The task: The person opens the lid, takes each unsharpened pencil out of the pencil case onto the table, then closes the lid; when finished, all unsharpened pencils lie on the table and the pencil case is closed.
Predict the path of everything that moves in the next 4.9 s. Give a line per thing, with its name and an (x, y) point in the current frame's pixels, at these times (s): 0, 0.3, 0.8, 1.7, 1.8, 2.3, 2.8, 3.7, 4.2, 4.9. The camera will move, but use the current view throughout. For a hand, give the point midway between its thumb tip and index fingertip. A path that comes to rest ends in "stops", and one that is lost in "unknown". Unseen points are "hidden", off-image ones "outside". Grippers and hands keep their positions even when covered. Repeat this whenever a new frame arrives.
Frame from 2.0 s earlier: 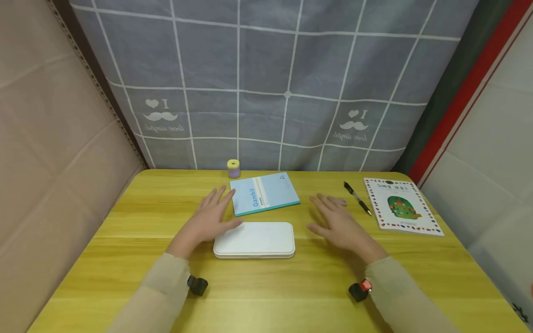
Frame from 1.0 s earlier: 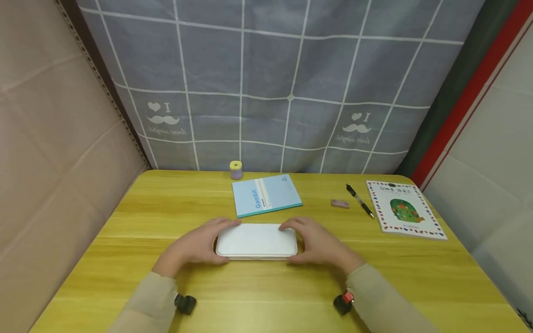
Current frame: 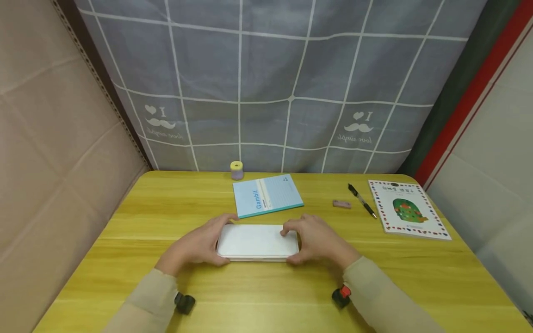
white pencil case: (257, 242) (257, 243) (257, 242) (259, 233) (260, 232) stops
left hand: (233, 240) (232, 242) (230, 237) (227, 232) stops
right hand: (285, 252) (285, 248) (285, 236) (293, 209) (293, 207) (293, 209) (292, 211) (277, 236) (276, 236) (285, 234)

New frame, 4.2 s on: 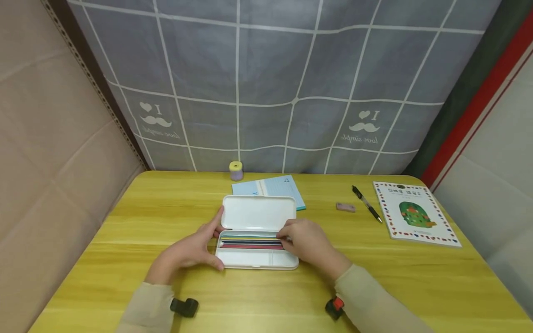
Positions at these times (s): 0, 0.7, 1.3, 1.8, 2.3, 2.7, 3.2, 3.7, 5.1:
yellow pencil: (257, 238) (265, 239) (284, 234) (314, 235) (329, 232) (335, 232) stops
right hand: (278, 242) (287, 240) (310, 234) (338, 234) (351, 232) (355, 232) (357, 232) (357, 232) (282, 242)

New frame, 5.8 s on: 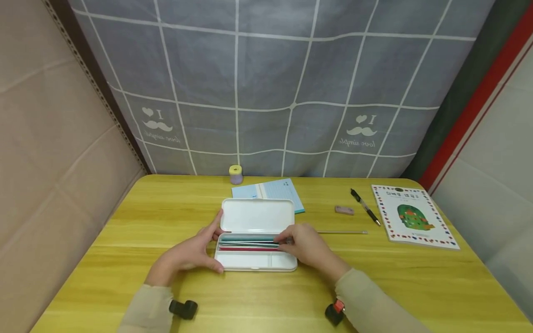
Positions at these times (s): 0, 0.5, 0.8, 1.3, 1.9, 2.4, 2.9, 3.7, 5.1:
teal striped pencil: (257, 240) (256, 241) (258, 239) (268, 236) (299, 235) (319, 236) (331, 236) (334, 238) (335, 239)
right hand: (276, 248) (277, 248) (280, 243) (295, 239) (324, 237) (340, 237) (353, 237) (357, 240) (303, 236)

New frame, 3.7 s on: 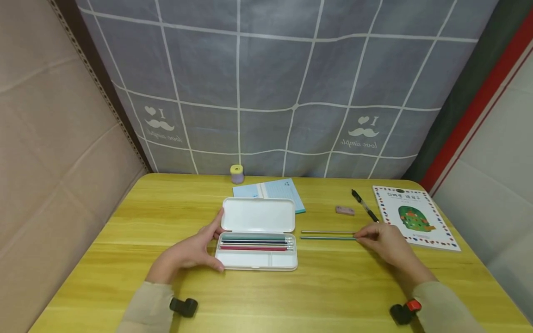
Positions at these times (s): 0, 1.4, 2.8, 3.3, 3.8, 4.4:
red striped pencil: (257, 248) (257, 248) (257, 246) (257, 246) (263, 245) (297, 244)
right hand: (357, 241) (304, 236) (279, 248) (280, 248) (287, 248) (322, 246)

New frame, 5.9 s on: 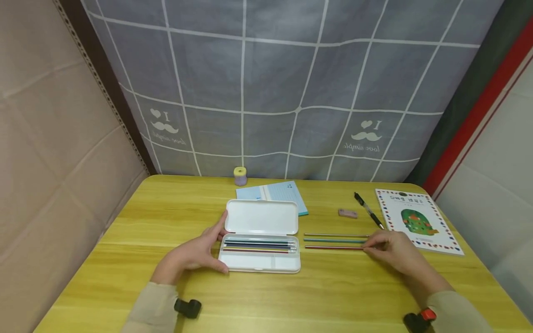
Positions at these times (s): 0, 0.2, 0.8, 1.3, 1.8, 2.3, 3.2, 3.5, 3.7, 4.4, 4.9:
dark blue striped pencil: hidden hidden hidden (260, 244) (260, 244) (260, 244) (259, 245) (259, 244) (259, 244) (276, 243) (310, 242)
right hand: (365, 251) (364, 251) (362, 250) (344, 239) (307, 240) (286, 247) (282, 249) (281, 250) (281, 249) (301, 248) (334, 247)

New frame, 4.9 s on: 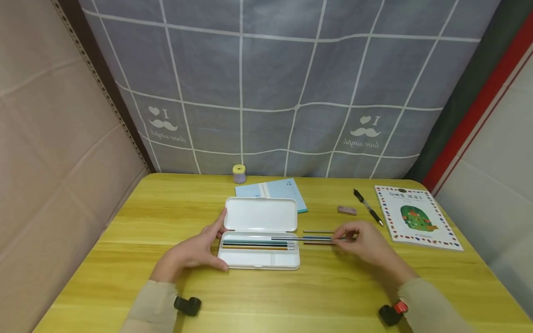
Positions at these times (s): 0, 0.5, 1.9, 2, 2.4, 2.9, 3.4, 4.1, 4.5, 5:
dark blue striped pencil: (310, 239) (327, 246) (340, 250) stops
right hand: (334, 244) (354, 249) (366, 255) (366, 255) (364, 252) (331, 238) (290, 243) (281, 246) (281, 247) (290, 243)

